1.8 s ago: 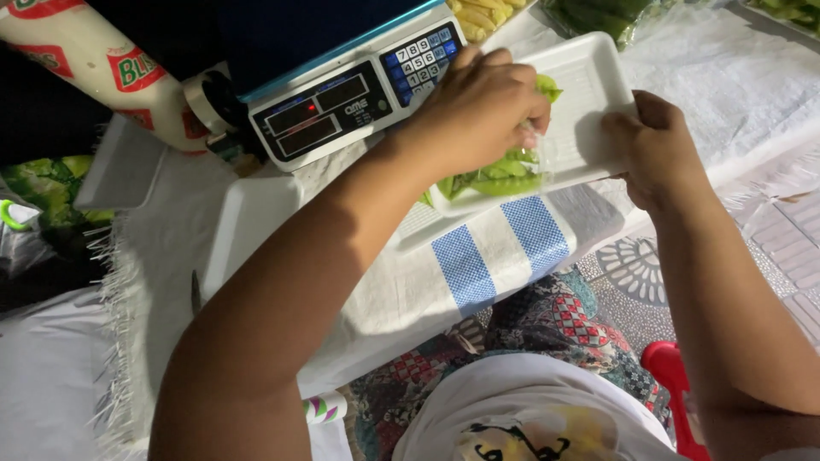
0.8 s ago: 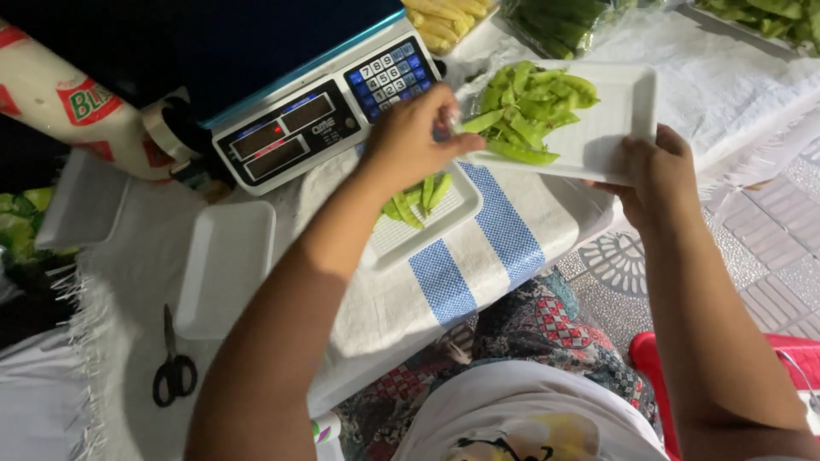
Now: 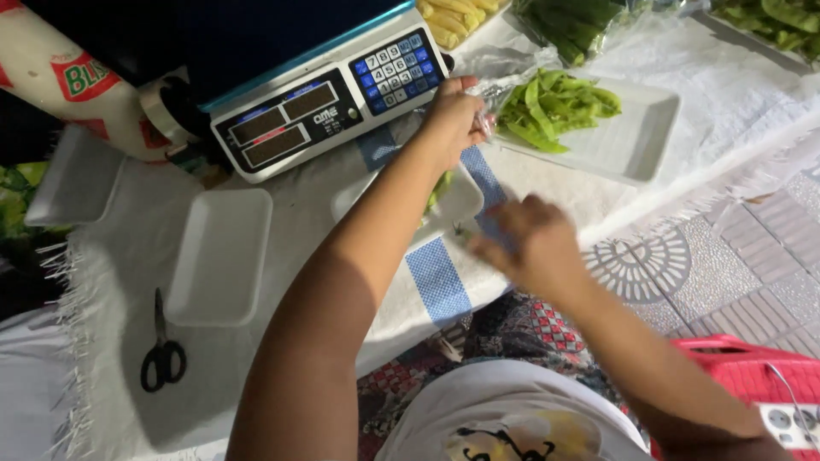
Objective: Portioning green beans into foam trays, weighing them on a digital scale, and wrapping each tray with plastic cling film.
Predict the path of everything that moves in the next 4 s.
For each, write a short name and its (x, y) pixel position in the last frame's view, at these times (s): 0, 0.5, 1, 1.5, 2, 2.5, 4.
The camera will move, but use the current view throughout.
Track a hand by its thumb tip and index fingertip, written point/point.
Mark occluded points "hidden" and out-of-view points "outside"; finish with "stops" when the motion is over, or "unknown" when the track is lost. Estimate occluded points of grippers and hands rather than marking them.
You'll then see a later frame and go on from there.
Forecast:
large white foam tray: (587, 127) (587, 127) (575, 141) (570, 150) (548, 141) stops
small foam tray with green beans: (436, 205) (436, 205) (436, 205) (436, 205) (393, 201) (345, 152) outside
crumpled clear plastic wrap: (493, 92) (495, 83) (480, 77) (458, 1) (282, 214) (121, 207) hidden
large bunch of green beans: (553, 109) (553, 109) (537, 128) (528, 132) (528, 127) hidden (535, 149)
single green bean pod: (471, 238) (453, 208) (458, 208) (458, 208) (465, 202) hidden hidden
left hand: (480, 105)/(481, 82) (502, 140)/(481, 98) (449, 90)/(447, 83) outside (237, 202)/(241, 166) (98, 223)/(82, 202) (243, 146)/(241, 140)
right hand: (489, 228)/(493, 213) (461, 192)/(468, 184) (537, 182)/(578, 99) (553, 184)/(576, 112) (492, 192)/(494, 195) (477, 121)/(483, 149) (488, 87)/(481, 81)

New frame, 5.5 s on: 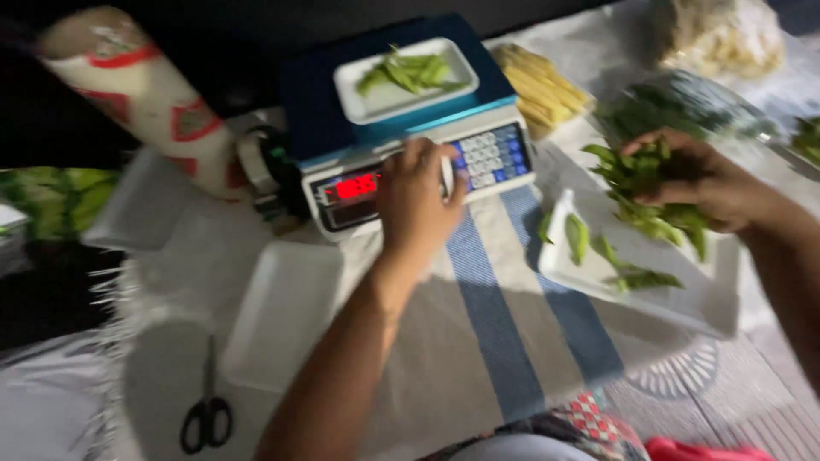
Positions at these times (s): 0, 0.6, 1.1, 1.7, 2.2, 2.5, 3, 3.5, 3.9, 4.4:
large bunch of green beans: (651, 190) (527, 48) (374, 77) (395, 66) (398, 74) (403, 92) stops
small handful of green beans: (621, 265) (621, 265) (621, 265) (621, 265) (621, 265) (621, 265) (607, 237) (614, 253) (612, 261) (671, 214)
single green bean pod: (546, 229) (546, 229) (546, 229) (546, 229) (546, 229) (546, 229) (546, 229) (549, 224) (534, 217) (514, 208)
left hand: (463, 181)/(454, 159) (361, 106)/(354, 96) (322, 56)/(343, 58) (385, 82)/(358, 40) (399, 115)/(369, 55) (424, 142)/(383, 50) (463, 137)/(424, 100) (561, 231)/(536, 238) (528, 234)/(536, 232) (491, 202)/(488, 207)
right hand: (644, 202)/(626, 157) (521, 68)/(505, 16) (390, 116)/(356, 74) (404, 43)/(384, 37) (422, 74)/(409, 36) (538, 89)/(524, 60) (570, 254)/(566, 213) (615, 292)/(584, 241) (620, 274)/(597, 256) (667, 214)/(661, 203)

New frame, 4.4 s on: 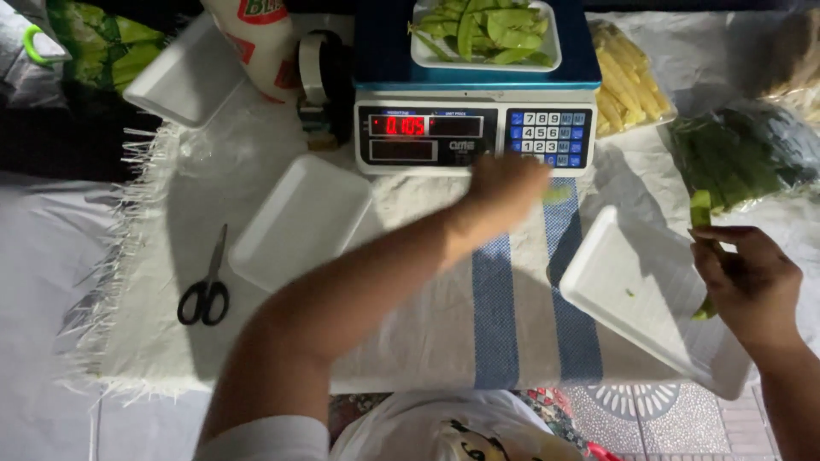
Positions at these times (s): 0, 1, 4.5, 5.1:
large white foam tray: (656, 300) (656, 300) (521, 254) (404, 292)
small handful of green beans: (705, 250) outside hidden hidden
large white foam tray: (187, 73) (187, 73) (83, 80) hidden
left hand: (534, 182)/(530, 185) outside (42, 175)/(7, 156) (316, 360)/(340, 330)
right hand: (702, 248)/(700, 236) outside (652, 230)/(637, 257) (519, 242)/(532, 231)

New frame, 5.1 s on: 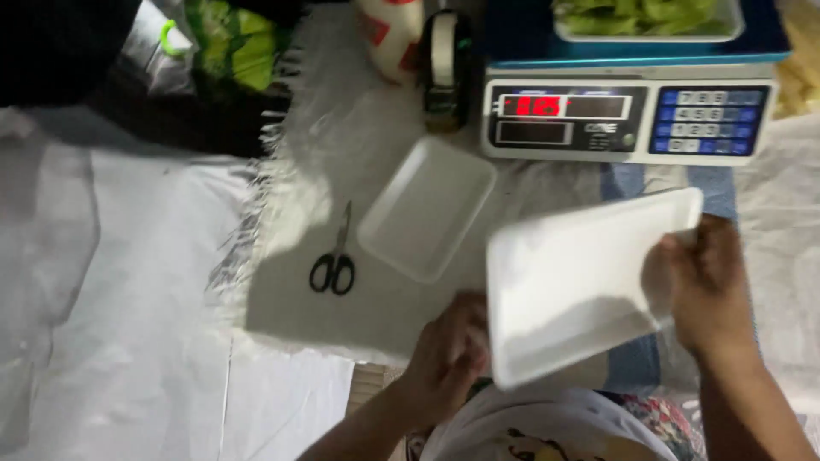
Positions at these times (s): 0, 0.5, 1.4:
large white foam tray: (589, 284) (317, 130) (321, 128)
small empty white foam tray: (427, 209) (427, 209) (326, 129)
left hand: (476, 344)/(489, 317) (291, 195)/(266, 183) (274, 177)/(268, 162)
right hand: (667, 242)/(684, 231) (576, 257)/(557, 228) (356, 143)/(350, 147)

